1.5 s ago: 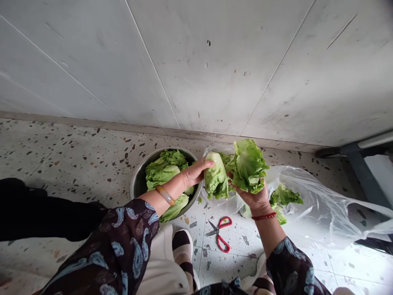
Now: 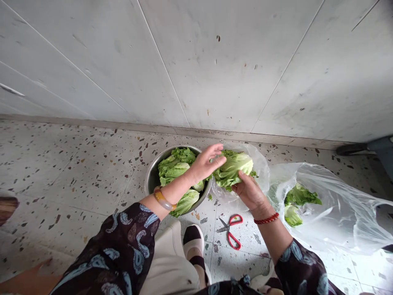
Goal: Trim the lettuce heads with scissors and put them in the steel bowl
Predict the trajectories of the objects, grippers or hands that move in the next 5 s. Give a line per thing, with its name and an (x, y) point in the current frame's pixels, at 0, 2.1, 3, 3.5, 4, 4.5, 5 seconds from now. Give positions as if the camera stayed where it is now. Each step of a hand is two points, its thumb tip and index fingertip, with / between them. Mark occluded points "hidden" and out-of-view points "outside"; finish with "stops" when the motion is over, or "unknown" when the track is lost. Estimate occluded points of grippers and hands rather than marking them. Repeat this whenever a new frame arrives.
red-handled scissors: (230, 230) (247, 199) (280, 195) (269, 198) (266, 195) (262, 193) (260, 190)
large lettuce head: (234, 169) (186, 154) (236, 182) (237, 188) (233, 187) stops
left hand: (228, 161)/(226, 148) (185, 144)/(191, 142) (237, 189)/(242, 168) (240, 191)/(248, 176) (238, 187)/(243, 178) (238, 188)/(243, 177) (239, 186)/(241, 181)
right hand: (238, 170)/(231, 166) (247, 199)/(240, 186) (268, 203)/(262, 174) (257, 204)/(251, 180) (255, 194)/(251, 185) (250, 194)/(247, 182) (247, 188)/(249, 188)

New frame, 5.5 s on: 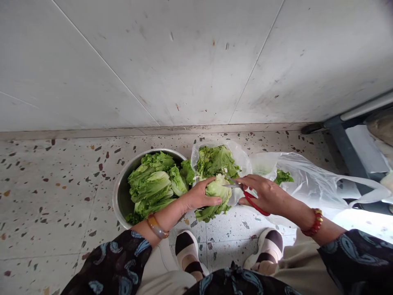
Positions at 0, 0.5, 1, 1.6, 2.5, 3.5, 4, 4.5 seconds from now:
red-handled scissors: (247, 195) (259, 195) (259, 209) (268, 197) (255, 178) (296, 207) (303, 204) (315, 203)
large lettuce head: (216, 197) (222, 202) (227, 208) (215, 195) (255, 216) (149, 170) (137, 171) (137, 171)
left hand: (223, 202)/(218, 179) (229, 217)/(228, 186) (230, 223)/(232, 187) (211, 174)/(221, 178) (233, 197)/(231, 179) (148, 172)/(148, 160) (221, 177)/(224, 167) unknown
right hand: (239, 199)/(234, 183) (252, 198)/(257, 199) (252, 216)/(248, 208) (252, 201)/(250, 181) (257, 192)/(247, 191) (287, 202)/(273, 192) (296, 196)/(275, 188) (309, 195)/(286, 188)

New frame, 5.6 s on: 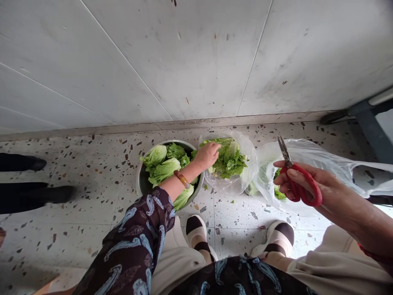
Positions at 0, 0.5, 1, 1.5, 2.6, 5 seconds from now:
red-handled scissors: (297, 178) (298, 174) (295, 176) (278, 172) (266, 181) (258, 173)
loose-leafed lettuce head: (223, 148) (222, 144) (225, 153) (246, 160) (218, 180) (211, 161)
left hand: (215, 152)/(220, 148) (229, 154)/(227, 157) (219, 151)/(214, 145) (228, 158)/(225, 148) (232, 162)/(235, 159) (218, 148)/(215, 143)
right hand: (286, 169)/(275, 167) (289, 166)/(276, 165) (286, 168)/(274, 166) (270, 167)/(264, 161) (254, 184)/(250, 167) (243, 175)/(248, 168)

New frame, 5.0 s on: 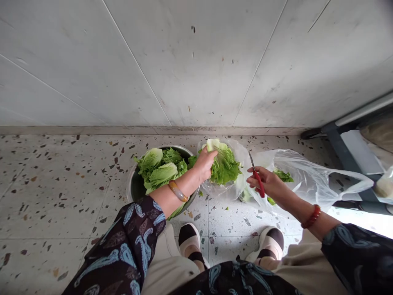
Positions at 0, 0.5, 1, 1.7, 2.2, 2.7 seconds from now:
red-handled scissors: (257, 177) (230, 167) (232, 166) (235, 164) (237, 168) (231, 172)
loose-leafed lettuce head: (222, 161) (214, 153) (224, 148) (221, 151) (172, 180) (167, 183)
left hand: (220, 153)/(217, 149) (213, 144)/(207, 140) (225, 140)/(220, 137) (219, 135)/(214, 130) (176, 190)/(175, 172) (176, 170)/(174, 161)
right hand: (244, 179)/(247, 173) (221, 167)/(226, 160) unknown

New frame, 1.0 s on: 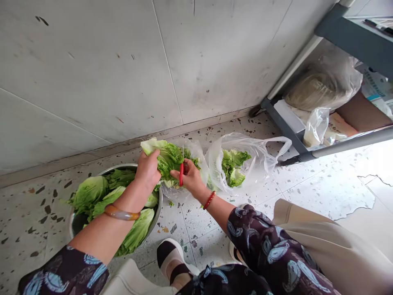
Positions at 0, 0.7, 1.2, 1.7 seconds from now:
red-handled scissors: (177, 174) (182, 169) (192, 170) (182, 178)
loose-leafed lettuce head: (165, 157) (163, 161) (121, 212) (114, 219)
left hand: (163, 149)/(157, 147) (153, 146)/(147, 142) (129, 222)/(124, 201) (121, 199)/(119, 189)

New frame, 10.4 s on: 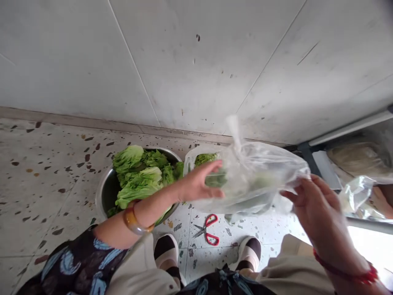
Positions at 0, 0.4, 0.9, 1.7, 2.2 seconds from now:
translucent plastic bag with lettuce leaves: (255, 176) (232, 175) (215, 172) (214, 167) (209, 164)
left hand: (224, 191)/(225, 163) (226, 155)/(227, 160) (205, 150)/(207, 149) (186, 142)/(187, 144) (177, 144)/(180, 147)
right hand: (296, 174)/(293, 177) (287, 172)/(283, 163) (245, 173)/(243, 168) (249, 165)/(252, 153) (233, 177)/(233, 178)

